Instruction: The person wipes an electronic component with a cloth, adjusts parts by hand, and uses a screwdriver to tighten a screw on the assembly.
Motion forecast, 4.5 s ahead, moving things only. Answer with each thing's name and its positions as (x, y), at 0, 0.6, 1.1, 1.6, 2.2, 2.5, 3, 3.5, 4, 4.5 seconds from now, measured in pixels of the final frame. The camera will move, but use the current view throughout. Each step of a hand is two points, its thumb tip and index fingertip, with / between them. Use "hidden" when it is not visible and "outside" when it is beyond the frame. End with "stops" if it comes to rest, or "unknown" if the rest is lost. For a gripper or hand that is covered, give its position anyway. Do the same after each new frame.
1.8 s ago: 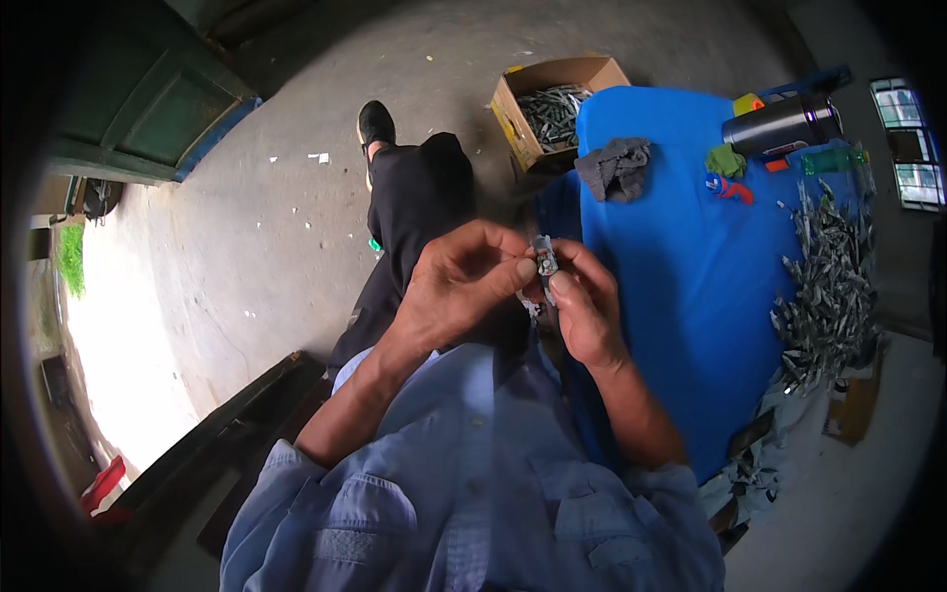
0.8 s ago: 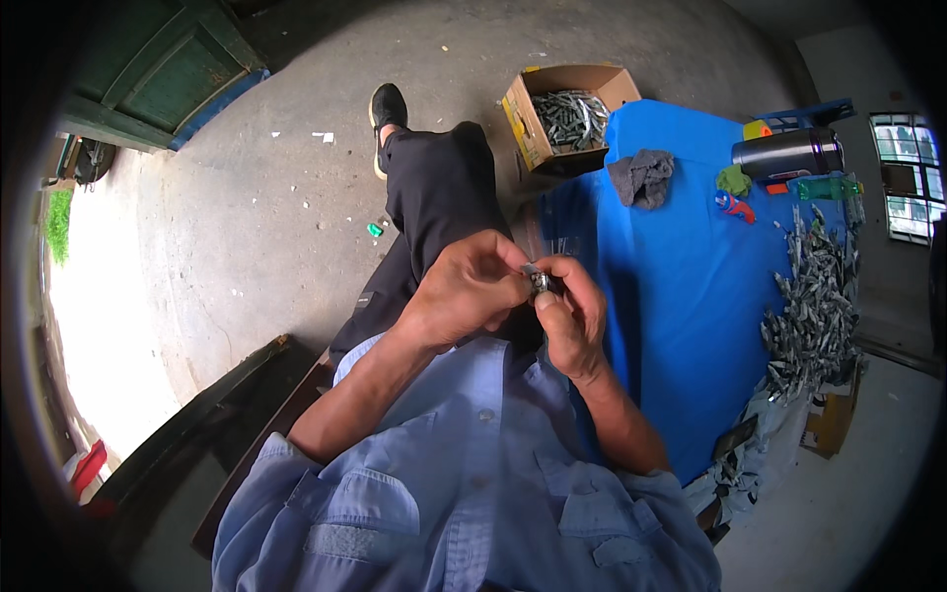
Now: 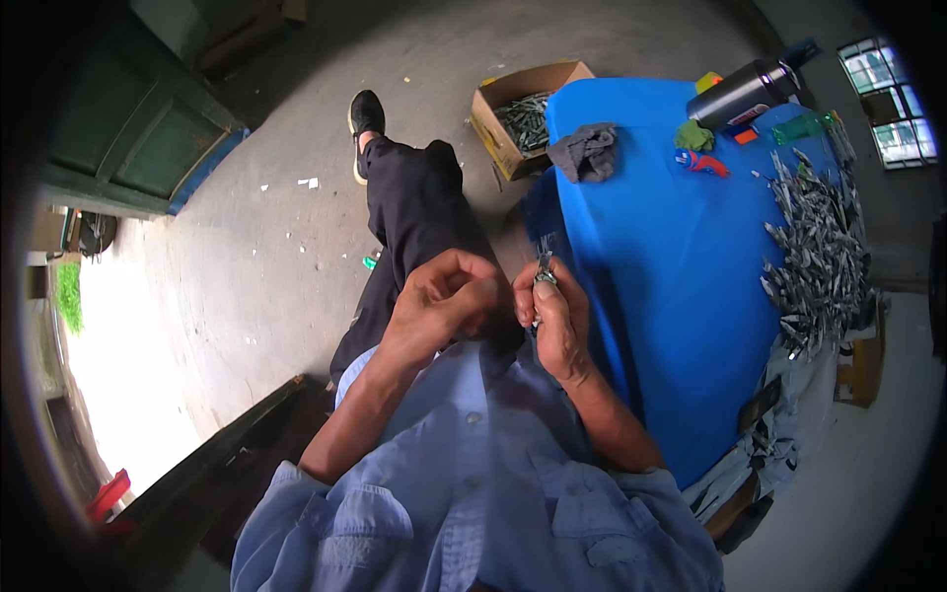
silver metal electronic component: (545, 274) (648, 301) (686, 282) (682, 271) (704, 276) (713, 275) (708, 278) (708, 283) (708, 283) (701, 287)
gray cloth: (584, 152) (584, 152) (584, 152) (642, 157) (669, 164) stops
red and blue screwdriver: (703, 163) (703, 163) (703, 163) (703, 163) (704, 150) (702, 213) (682, 263) (687, 272) (692, 268) (676, 275)
left hand: (490, 284)/(491, 276) (507, 265)/(497, 263) (557, 174)/(562, 134) (599, 172)/(608, 152) (679, 160)/(692, 143) (682, 217)/(689, 195) (656, 286)/(666, 247) (660, 296)/(672, 261) (662, 289)/(678, 259) (639, 289)/(674, 256)
right hand: (536, 282)/(518, 288) (665, 284)/(635, 285) (676, 283)/(670, 263) (674, 274)/(669, 253) (707, 278)/(698, 253) (709, 280)/(710, 258) (702, 285)/(703, 262) (698, 287)/(698, 265) (700, 288)/(700, 269) (684, 287)/(690, 276)

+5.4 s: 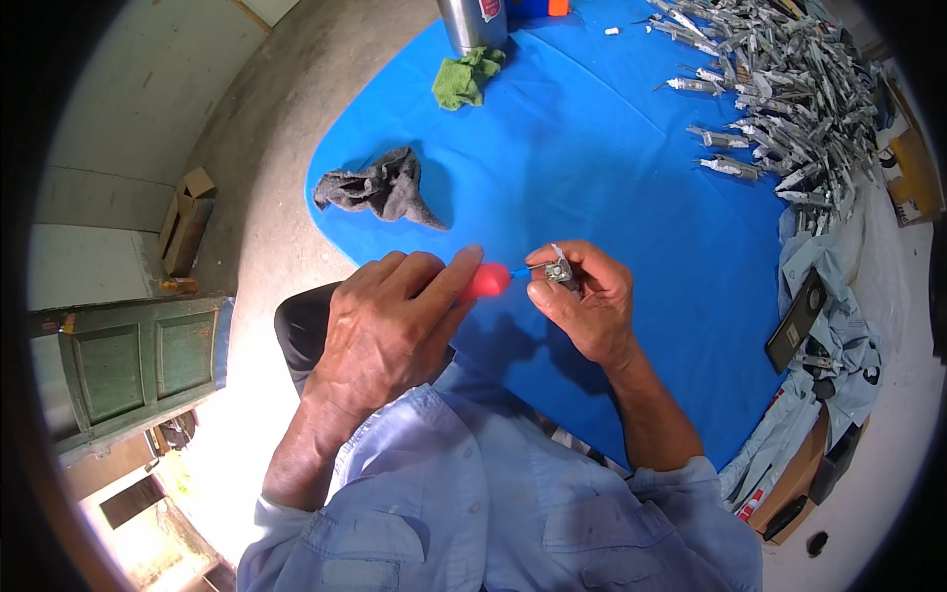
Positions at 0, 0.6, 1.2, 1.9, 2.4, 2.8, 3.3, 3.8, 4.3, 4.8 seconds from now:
red and blue screwdriver: (476, 284) (467, 278) (473, 295) (487, 305) (488, 306) (489, 307) (492, 306) (489, 307) (495, 311) (495, 313)
left hand: (455, 308)/(473, 254) (450, 300)/(474, 252) (451, 310)/(483, 271) (479, 337)/(488, 273) (483, 337)/(487, 274) (483, 338)/(488, 275) (476, 340)/(486, 280) (469, 345)/(477, 283) (488, 341)/(493, 279) (489, 346)/(503, 288)

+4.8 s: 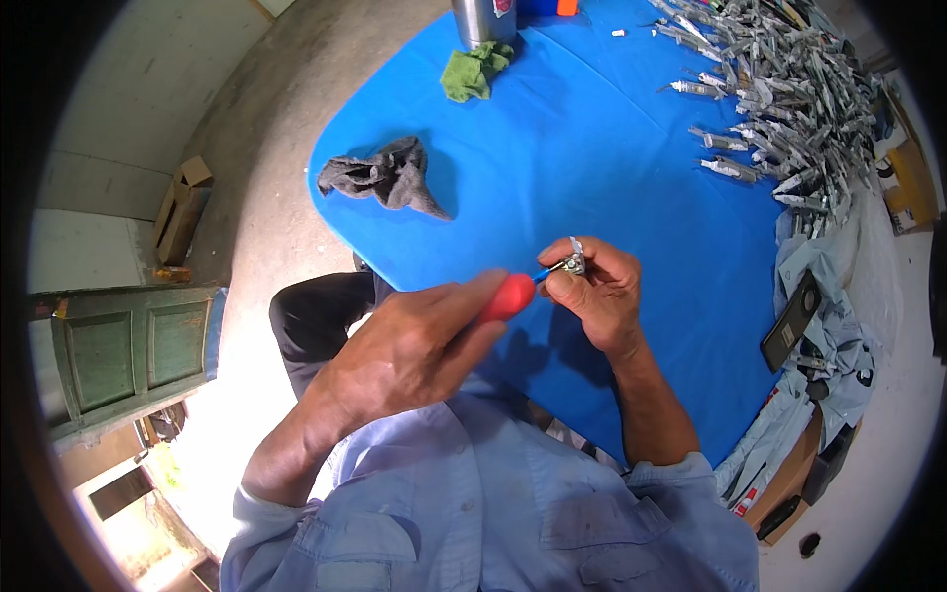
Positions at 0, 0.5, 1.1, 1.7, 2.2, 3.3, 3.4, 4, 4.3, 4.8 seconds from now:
red and blue screwdriver: (502, 299) (489, 294) (500, 301) (500, 299) (506, 298) (510, 290) (510, 290) (506, 278) (503, 278) (487, 279)
left hand: (492, 334)/(508, 276) (483, 329)/(486, 273) (497, 336)/(496, 280) (502, 332)/(499, 278) (504, 333)/(502, 283) (501, 324)/(500, 263) (500, 323)/(500, 261) (483, 312)/(497, 253) (486, 309)/(494, 256) (473, 314)/(476, 251)
right hand: (543, 279)/(540, 259) (545, 276)/(549, 241) (544, 276)/(547, 251) (567, 260)/(542, 242) (572, 261)/(542, 242) (570, 262)/(550, 236) (571, 262)/(551, 235) (564, 260)/(548, 226) (573, 260)/(558, 224) (574, 258)/(565, 237)

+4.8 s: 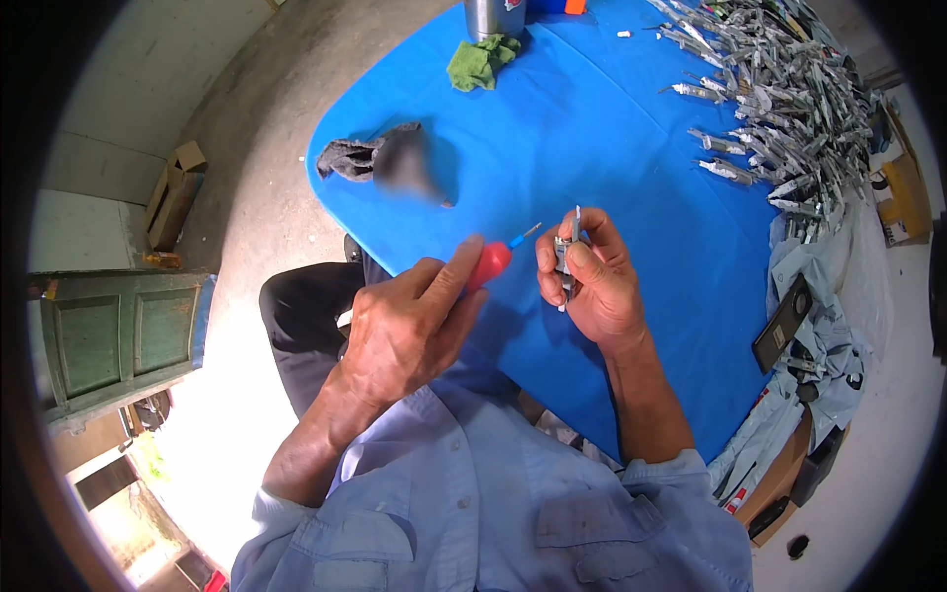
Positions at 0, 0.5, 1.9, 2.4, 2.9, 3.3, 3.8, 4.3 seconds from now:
silver metal electronic component: (568, 258) (568, 254) (552, 251) (551, 251) (551, 248) (557, 252) (558, 253) (550, 252)
red and blue screwdriver: (485, 266) (471, 263) (492, 292) (492, 290) (495, 281) (478, 289) (493, 296) (466, 297)
left hand: (469, 301)/(477, 237) (468, 294)/(461, 233) (490, 311)/(498, 281) (488, 318)/(491, 271) (474, 321)/(483, 262) (479, 323)/(468, 264) (489, 329)/(490, 274) (466, 329)/(462, 278)
right hand: (574, 247)/(566, 227) (579, 243)/(554, 225) (562, 253)/(540, 229) (555, 256)/(537, 231) (553, 251)/(535, 228) (566, 250)/(542, 231) (572, 249)/(540, 230) (565, 251)/(534, 229)

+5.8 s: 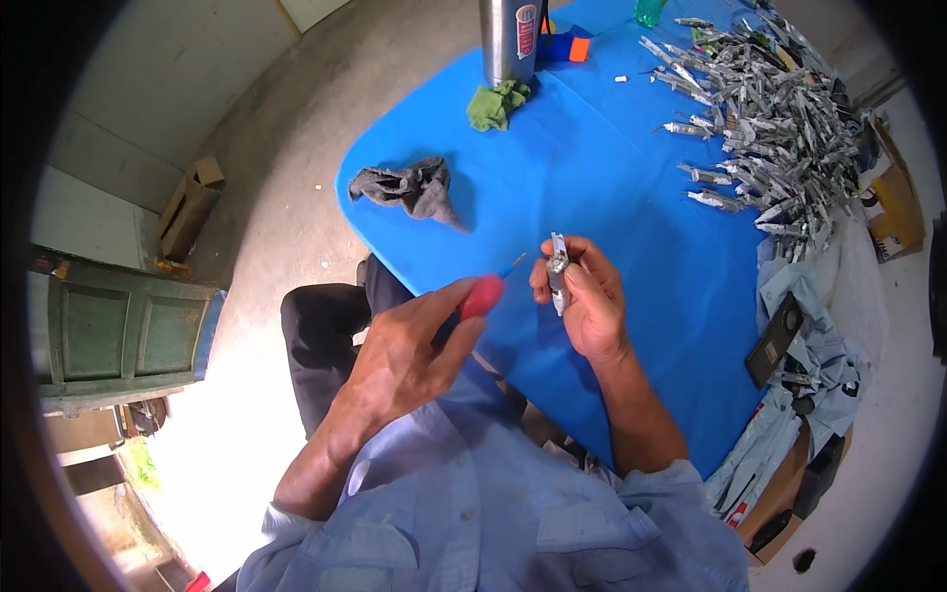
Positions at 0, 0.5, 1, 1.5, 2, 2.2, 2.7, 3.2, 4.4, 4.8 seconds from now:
silver metal electronic component: (558, 271) (564, 279) (561, 280) (585, 262) (577, 255) (560, 245) (565, 246) (561, 245) (565, 243) (547, 270)
gray cloth: (410, 189) (410, 189) (410, 189) (410, 189) (410, 189) (410, 189) (422, 201) (427, 223) (570, 281) (548, 227)
red and blue screwdriver: (475, 302) (504, 312) (503, 307) (476, 284) (411, 119) (420, 105) (459, 119) stops
left hand: (479, 327)/(476, 282) (492, 343)/(497, 293) (470, 342)/(490, 290) (466, 319)/(466, 270) (403, 138)/(391, 140) (420, 117)/(409, 118) (422, 173)/(401, 139) (440, 248)/(434, 220) (557, 306)/(562, 276) (535, 241)/(537, 222)
right hand: (571, 264)/(544, 248) (579, 274)/(553, 262) (573, 276)/(551, 267) (597, 261)/(573, 246) (570, 264)/(566, 228) (557, 262)/(555, 229) (561, 255)/(556, 225) (557, 252)/(553, 224) (581, 253)/(561, 227) (560, 263)/(539, 240)

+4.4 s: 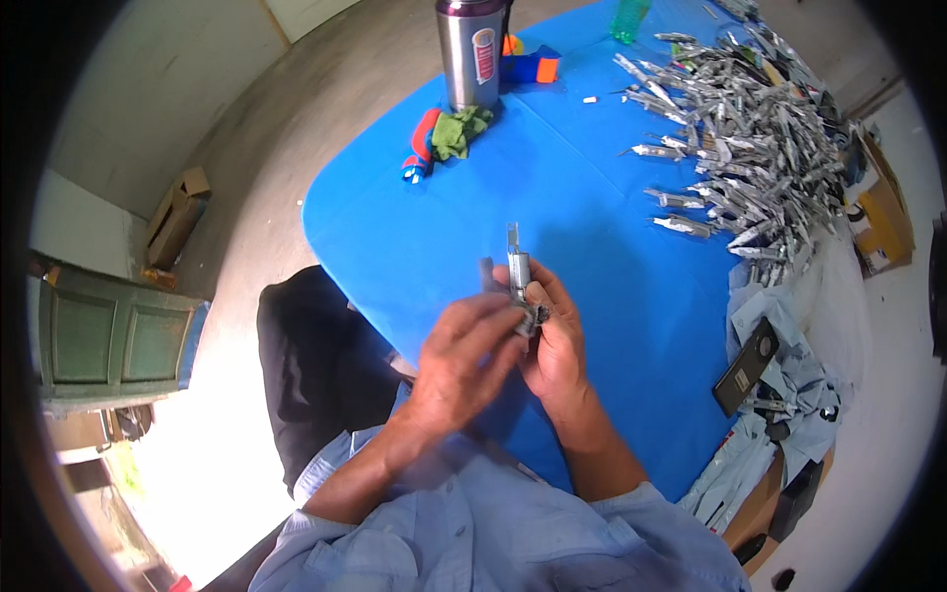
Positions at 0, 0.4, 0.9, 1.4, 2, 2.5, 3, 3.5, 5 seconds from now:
silver metal electronic component: (519, 274) (502, 301) (504, 286) (499, 303) (498, 301) (485, 319) (504, 300) (504, 305) (497, 323)
gray cloth: (521, 314) (499, 260) (512, 327) (499, 308) (511, 343) (460, 271) (523, 337) (504, 326) (471, 273)
left hand: (509, 338)/(511, 310) (487, 274)/(488, 255) (503, 343)/(510, 319) (492, 329)/(493, 308) (505, 371)/(506, 347) (459, 291)/(456, 271) (499, 361)/(505, 331) (497, 349)/(498, 325) (458, 291)/(457, 274)
right hand: (535, 285)/(517, 257) (514, 294)/(495, 271) (525, 294)/(503, 268) (514, 295)/(493, 272) (514, 298)/(490, 276) (502, 294)/(469, 286) (524, 283)/(489, 274) (519, 287)/(483, 275) (508, 297)/(476, 289)

